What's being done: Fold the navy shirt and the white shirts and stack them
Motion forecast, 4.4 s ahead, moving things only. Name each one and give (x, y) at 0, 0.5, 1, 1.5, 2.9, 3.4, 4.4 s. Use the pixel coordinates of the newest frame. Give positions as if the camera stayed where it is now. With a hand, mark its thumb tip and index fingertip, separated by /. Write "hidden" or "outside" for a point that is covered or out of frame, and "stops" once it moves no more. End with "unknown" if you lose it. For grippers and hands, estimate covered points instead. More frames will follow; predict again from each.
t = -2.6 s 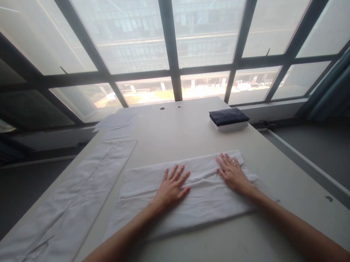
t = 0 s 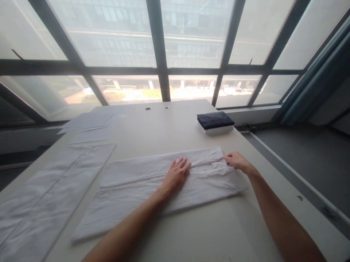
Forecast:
white shirt: (167, 186) (168, 185) (167, 186) (167, 185) (150, 190) stops
right hand: (223, 159)/(226, 163) (225, 163)/(221, 161) (225, 162)/(219, 159) (223, 160)/(218, 155) (187, 162)/(185, 153) (185, 186)/(185, 168) (191, 163)/(189, 153)

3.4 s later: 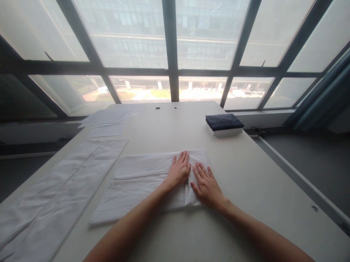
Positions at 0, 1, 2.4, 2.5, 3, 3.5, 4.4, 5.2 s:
left hand: (188, 164)/(189, 154) (195, 171)/(191, 156) (186, 162)/(187, 153) stops
right hand: (192, 184)/(193, 167) (198, 163)/(197, 152) (195, 181)/(192, 168) (193, 184)/(190, 169) (185, 196)/(188, 170) (195, 181)/(193, 165) (189, 163)/(190, 153) unknown

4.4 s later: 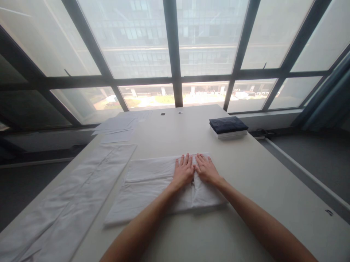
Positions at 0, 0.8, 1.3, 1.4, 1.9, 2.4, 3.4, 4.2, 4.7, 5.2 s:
white shirt: (167, 186) (167, 184) (172, 184) (175, 185) (168, 186) (169, 186) (186, 184) stops

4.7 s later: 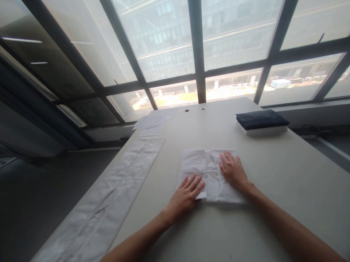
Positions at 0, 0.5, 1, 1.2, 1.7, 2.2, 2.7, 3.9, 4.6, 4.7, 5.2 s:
left hand: (196, 197)/(205, 184) (181, 194)/(183, 176) (177, 198)/(180, 177) (176, 201)/(178, 177) (183, 199)/(189, 183) (206, 185)/(202, 167) (209, 183)/(204, 165) (212, 215)/(210, 184) (190, 174)/(198, 167) (191, 176)/(196, 165) (197, 192)/(200, 176)
right hand: (222, 163)/(220, 155) (201, 175)/(196, 164) (202, 174)/(197, 164) (201, 174)/(197, 164) (201, 175)/(197, 164) (207, 170)/(200, 157) (205, 173)/(199, 163) (184, 171)/(180, 162) (186, 160)/(185, 152) stops

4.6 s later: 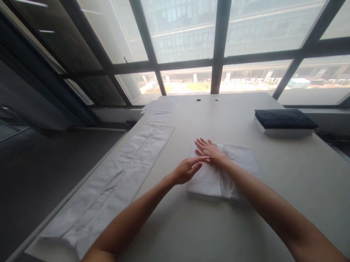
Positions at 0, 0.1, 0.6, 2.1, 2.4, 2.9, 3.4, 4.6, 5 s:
white shirt: (223, 170) (223, 171) (224, 170) (224, 169) (222, 170) (224, 170) (224, 171) (221, 170) (207, 169)
left hand: (204, 167)/(212, 160) (203, 169)/(208, 159) (207, 186)/(211, 169) (224, 162)/(223, 151) (229, 177)/(227, 163) (236, 185)/(231, 165) (236, 185)/(231, 165) (221, 155)/(226, 154) (209, 146)/(215, 153)
right hand: (197, 152)/(195, 143) (197, 151)/(195, 143) (196, 149)/(195, 141) (229, 164)/(229, 151) (230, 163)/(229, 151) (245, 156)/(240, 149) (260, 164)/(256, 162) (234, 152)/(234, 145) (214, 147)/(208, 146)

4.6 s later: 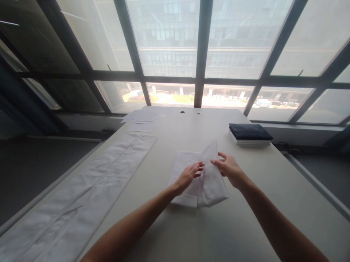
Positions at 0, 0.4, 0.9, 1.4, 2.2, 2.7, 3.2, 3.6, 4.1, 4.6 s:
white shirt: (200, 178) (186, 179) (184, 178) (181, 180) (179, 178) (179, 180) (191, 186) (193, 187) (198, 183) (200, 182)
left hand: (199, 164)/(205, 163) (189, 156)/(194, 162) (183, 166)/(185, 164) (174, 169)/(172, 163) (180, 165)/(184, 157) (189, 167)/(194, 157) (195, 169)/(198, 160) (192, 168)/(195, 160) (189, 172)/(190, 161) (200, 180)/(200, 166)
right hand: (210, 160)/(211, 154) (192, 157)/(188, 156) (190, 163)/(193, 155) (182, 166)/(188, 154) (177, 183)/(179, 167) (178, 182)/(178, 164) (201, 174)/(200, 160) (191, 189)/(198, 171) (206, 176)/(200, 166) (204, 179)/(208, 166)

